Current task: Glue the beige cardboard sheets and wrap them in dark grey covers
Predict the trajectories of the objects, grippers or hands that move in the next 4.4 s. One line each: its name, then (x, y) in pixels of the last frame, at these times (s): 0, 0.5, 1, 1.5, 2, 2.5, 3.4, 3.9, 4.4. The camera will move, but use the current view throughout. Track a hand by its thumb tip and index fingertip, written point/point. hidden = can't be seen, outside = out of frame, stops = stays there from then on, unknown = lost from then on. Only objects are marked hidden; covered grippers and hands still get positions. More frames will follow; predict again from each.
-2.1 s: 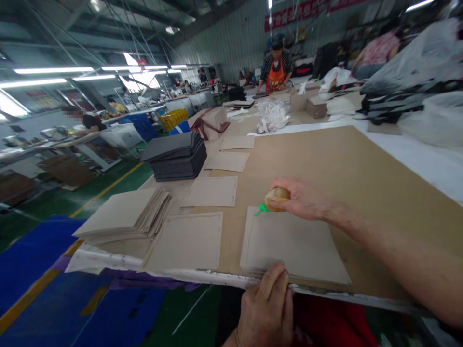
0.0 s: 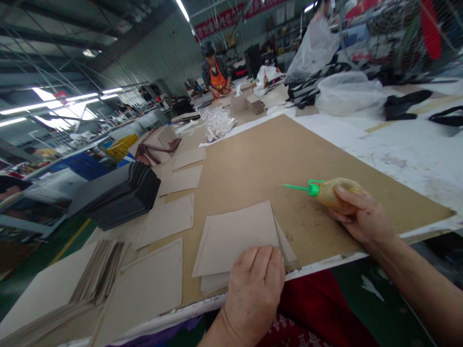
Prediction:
glue bottle with green nozzle: (337, 194) (349, 191) (349, 191) (349, 190) (347, 191) (347, 193) (340, 194) (326, 212) (311, 230)
beige cardboard sheet: (237, 237) (194, 182) (203, 208) (247, 239) (249, 232) (251, 237) (246, 240) stops
left hand: (276, 262)/(280, 253) (138, 167)/(145, 163) (150, 175)/(157, 184) (211, 222)/(210, 202) (218, 219)/(214, 202) (216, 217)/(203, 212) (241, 270)/(243, 248) (200, 285)/(204, 273) (205, 291)/(208, 279)
right hand: (334, 189)/(335, 188) (345, 186)/(345, 188) (346, 190)/(347, 189) (347, 183)/(343, 186) (345, 185)/(343, 187) (344, 187)/(342, 187) (336, 190)/(339, 191) unknown

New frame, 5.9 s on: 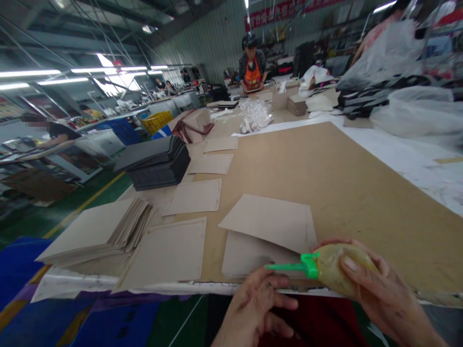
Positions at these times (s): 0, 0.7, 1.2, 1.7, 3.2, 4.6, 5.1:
glue bottle with green nozzle: (343, 269) (387, 259) (362, 264) (362, 264) hidden (248, 209) (248, 229)
beige cardboard sheet: (273, 224) (239, 221) (242, 213) (243, 213) (246, 219) (254, 225) (257, 228)
left hand: (268, 282)/(276, 271) (246, 235)/(249, 234) (257, 234)/(252, 237) (258, 235)/(254, 235) (260, 236)/(256, 235) (264, 242)/(259, 225) (268, 241)/(263, 226)
right hand: (339, 260)/(322, 246) (380, 254)/(366, 233) (362, 273)/(353, 246) (373, 269)/(354, 252) unknown

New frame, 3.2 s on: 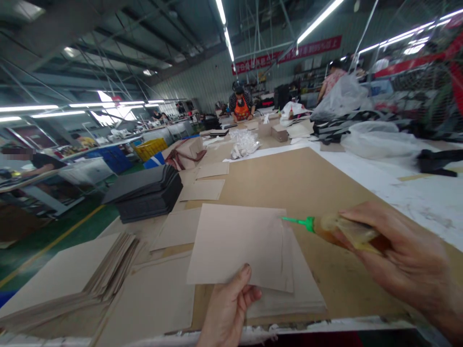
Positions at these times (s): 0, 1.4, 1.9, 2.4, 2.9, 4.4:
glue bottle with green nozzle: hidden (238, 240) (239, 260) (244, 259) (254, 204) (246, 218)
beige cardboard sheet: (240, 246) (232, 266) (233, 272) (239, 267) (248, 257) (248, 256)
left hand: (253, 265)/(250, 264) (258, 272)/(253, 253) (261, 271)/(257, 253) (260, 271)/(256, 251) (259, 272)/(253, 253) (259, 269)/(251, 252)

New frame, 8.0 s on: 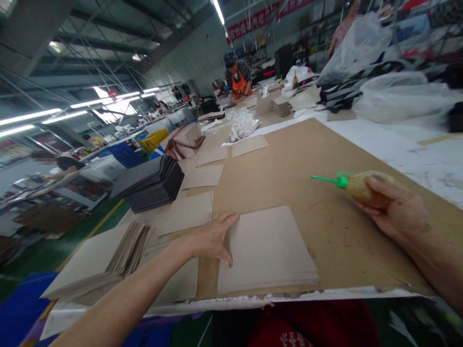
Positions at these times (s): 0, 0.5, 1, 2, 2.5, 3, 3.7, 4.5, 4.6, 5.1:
glue bottle with green nozzle: (366, 188) (365, 187) (361, 188) (360, 193) (315, 199) (271, 205) (258, 228) (264, 200) (268, 192) (277, 160)
beige cardboard sheet: (266, 248) (250, 218) (252, 205) (284, 167) (259, 181) (267, 184) (272, 187) (271, 188) (272, 190) (276, 194)
left hand: (233, 267)/(241, 216) (226, 206)/(215, 209) (226, 189)/(225, 187) (229, 195)/(254, 192) (262, 200)/(258, 199) (274, 210)/(275, 205) (262, 211)/(267, 216) (277, 209)/(277, 201) (278, 209)/(277, 201) (278, 210)/(281, 206)
right hand: (364, 181)/(366, 180) (363, 178)/(363, 178) (350, 182)/(332, 178) (354, 184)/(332, 174) unknown

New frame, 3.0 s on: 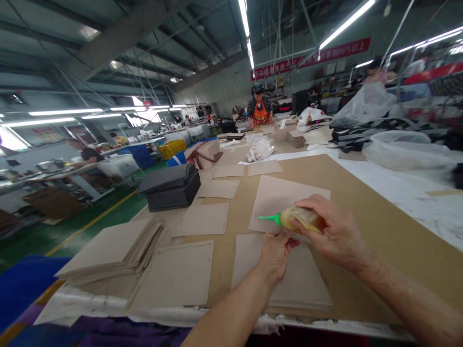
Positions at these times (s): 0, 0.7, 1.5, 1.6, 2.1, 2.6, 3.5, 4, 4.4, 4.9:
glue bottle with green nozzle: (299, 220) (287, 237) (294, 214) (298, 208) (308, 183) (290, 234) (337, 192) (378, 203) (373, 225) (377, 250)
beige cardboard sheet: (288, 203) (293, 206) (291, 208) (291, 209) (295, 214) (293, 209) (292, 211) (288, 210) (288, 209) (284, 208)
left hand: (294, 228)/(293, 224) (284, 226)/(286, 233) (296, 227)/(295, 221) (296, 228)/(294, 220) (297, 229)/(298, 226) (292, 227)/(292, 227) (296, 227)/(294, 227) (294, 227)/(287, 225) (293, 226)/(285, 226) (290, 224)/(283, 224)
right hand: (295, 221)/(295, 209) (291, 239)/(282, 234) (300, 214)/(289, 209) (304, 207)/(292, 201) (315, 185)/(305, 174) (294, 231)/(283, 224) (340, 191)/(330, 185) (382, 202)/(372, 195) (381, 220)/(367, 214) (387, 244)/(367, 236)

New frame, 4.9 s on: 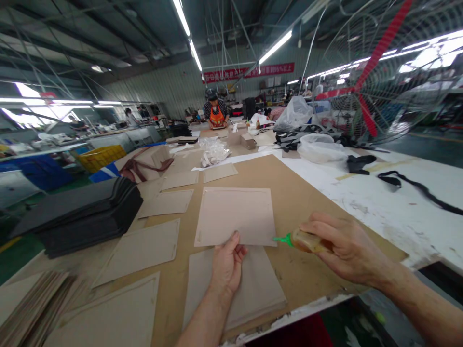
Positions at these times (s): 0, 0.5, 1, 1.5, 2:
glue bottle with green nozzle: (310, 241) (308, 244) (310, 237) (310, 218) (308, 236)
right hand: (315, 234)/(302, 231) (318, 241)/(301, 235) (317, 236)/(301, 229) (315, 221)/(305, 215) (317, 236)/(302, 229)

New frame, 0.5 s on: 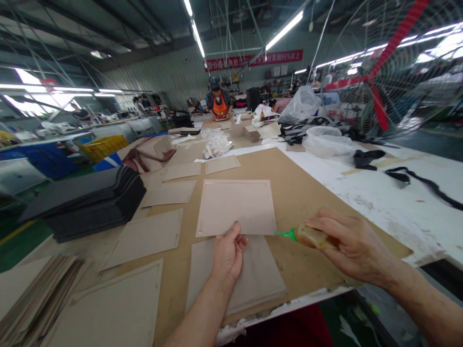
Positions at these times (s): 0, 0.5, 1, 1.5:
glue bottle with green nozzle: (313, 237) (315, 231) (316, 211) (313, 229)
right hand: (323, 235)/(307, 229) (322, 230)/(307, 222) (322, 215)/(311, 209) (323, 230)/(308, 222)

